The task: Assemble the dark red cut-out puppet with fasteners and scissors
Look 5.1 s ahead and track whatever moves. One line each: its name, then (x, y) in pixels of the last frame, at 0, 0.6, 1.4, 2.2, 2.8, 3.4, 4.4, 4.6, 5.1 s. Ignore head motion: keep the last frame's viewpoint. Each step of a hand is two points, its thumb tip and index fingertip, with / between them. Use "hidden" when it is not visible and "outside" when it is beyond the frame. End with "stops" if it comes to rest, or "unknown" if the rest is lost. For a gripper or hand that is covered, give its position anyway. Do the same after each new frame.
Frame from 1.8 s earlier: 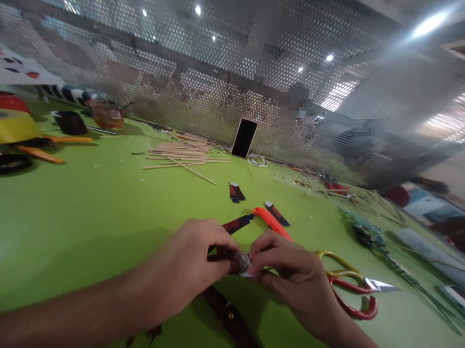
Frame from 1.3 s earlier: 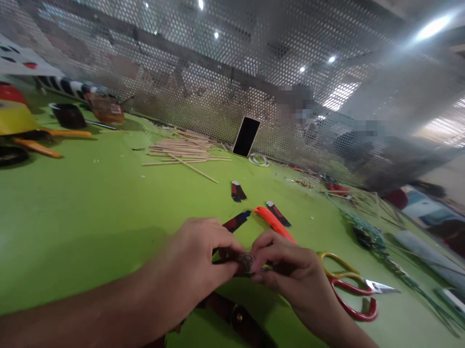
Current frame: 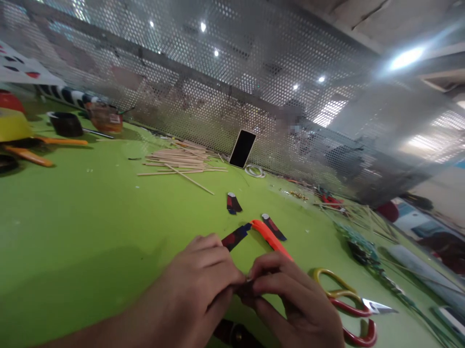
dark red cut-out puppet: (227, 330) (223, 332) (228, 333) (223, 342) outside (200, 332) (235, 307) (236, 309) (241, 328)
dark red flared puppet hip piece: (248, 290) (247, 292) (249, 296) (261, 297) (249, 329) (252, 305) (269, 307) (270, 303) (272, 314)
left hand: (235, 276)/(243, 299) (229, 277)/(239, 292) (226, 276)/(235, 300) (236, 282)/(244, 298) (225, 294)/(227, 316) (222, 288)/(230, 293) (230, 284)/(245, 303) (234, 281)/(246, 304) (238, 294)/(244, 319)
right hand: (253, 291)/(252, 300) (246, 293)/(245, 300) (254, 295)/(247, 300) (249, 289)/(252, 290) (239, 320)/(233, 328) (235, 294)/(248, 311) (251, 299)/(249, 282) (256, 294)/(252, 287) (254, 305)/(256, 309)

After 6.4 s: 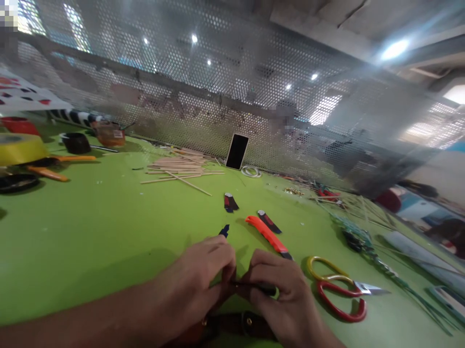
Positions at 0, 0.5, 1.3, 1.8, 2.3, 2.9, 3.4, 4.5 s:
dark red cut-out puppet: (218, 321) (226, 300) (223, 294) (202, 252) (204, 246) (214, 245) (206, 249) (210, 231)
dark red flared puppet hip piece: (256, 289) (261, 258) (252, 285) (206, 293) (206, 279) (216, 278) (208, 283) (217, 263)
dark red and black puppet leg piece: (269, 221) (269, 221) (269, 221) (269, 221) (269, 221) (269, 221) (267, 221) (254, 287)
left hand: (224, 276)/(222, 283) (228, 280)/(236, 262) (216, 298)/(227, 288) (195, 234)/(210, 252) (196, 280)/(218, 253) (204, 273)/(224, 262) (189, 281)/(216, 264) (211, 260)/(232, 259)
right hand: (247, 284)/(241, 302) (247, 255)/(259, 272) (254, 270)/(252, 263) (248, 269)/(241, 252) (224, 304)/(207, 296) (233, 288)/(221, 292) (275, 226)/(267, 227) (256, 266)/(249, 259)

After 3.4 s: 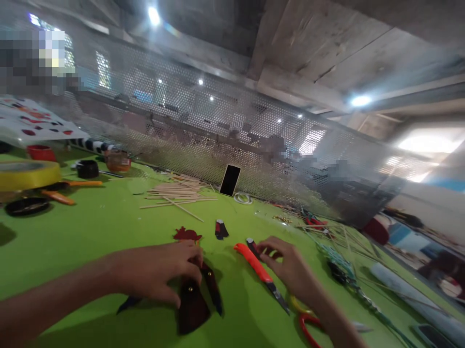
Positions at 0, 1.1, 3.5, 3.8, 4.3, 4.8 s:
dark red cut-out puppet: (195, 276) (200, 257) (191, 258) stops
dark red flared puppet hip piece: (193, 311) (204, 291) (197, 287) stops
dark red and black puppet leg piece: (254, 248) (238, 321) (236, 299) (220, 313) (213, 322) (217, 318)
left hand: (175, 309)/(202, 291) (198, 288)/(218, 286) (187, 271)/(193, 266) (186, 307)/(207, 284) (193, 303)/(210, 286) (196, 302)/(211, 291)
right hand: (259, 254)/(253, 254) (241, 295)/(234, 287) outside outside/(214, 308) (226, 321)/(210, 316) (211, 341)/(206, 313)

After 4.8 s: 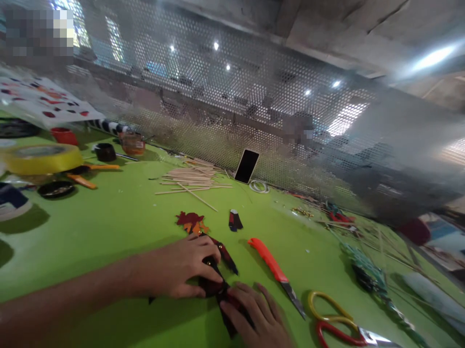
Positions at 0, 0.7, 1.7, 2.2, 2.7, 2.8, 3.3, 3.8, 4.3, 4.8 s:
red and yellow handled scissors: (345, 329) (345, 329) (345, 329) (345, 329) (345, 329) (345, 329) (336, 329) (321, 306) (291, 258) (268, 270)
left hand: (208, 298)/(223, 288) (206, 300)/(221, 288) (209, 302)/(225, 289) (206, 304)/(226, 289) (203, 303)/(222, 290) (205, 304)/(222, 289) (204, 303)/(222, 290) (203, 301)/(222, 289) (216, 287)/(224, 287) (206, 298)/(221, 287)
right hand: (222, 335)/(217, 305) (226, 341)/(220, 306) (227, 342)/(219, 306) (306, 305)/(293, 290) unknown

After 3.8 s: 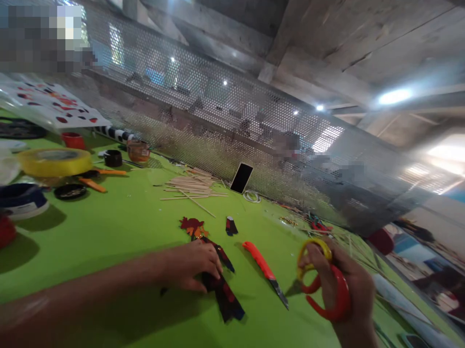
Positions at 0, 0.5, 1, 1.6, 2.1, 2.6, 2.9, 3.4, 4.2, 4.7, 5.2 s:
red and yellow handled scissors: (300, 291) (275, 241) (260, 248) (249, 249) (248, 254) (239, 263) (243, 275) (244, 280) (236, 254) (230, 252) (231, 252)
left hand: (206, 293)/(222, 283) (217, 281)/(224, 281) (209, 291)/(221, 282) (205, 293)/(221, 281) (205, 292)/(220, 283) (205, 294)/(219, 284) (209, 293)/(217, 287) stops

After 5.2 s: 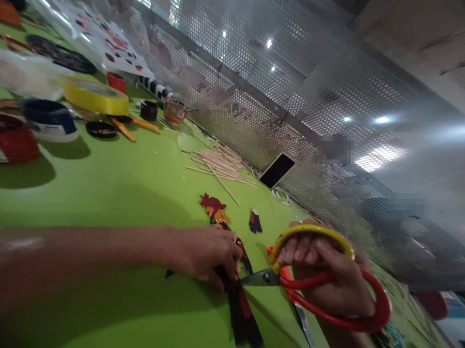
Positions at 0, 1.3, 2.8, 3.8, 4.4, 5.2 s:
red and yellow handled scissors: (309, 277) (304, 279) hidden (345, 324) stops
left hand: (219, 289)/(231, 285) (218, 287)/(234, 289) (220, 294)/(233, 291) (218, 298)/(229, 289) (219, 298)/(230, 292) (220, 298)/(239, 296)
right hand: (314, 241)/(311, 263) (289, 245)/(290, 268) unknown

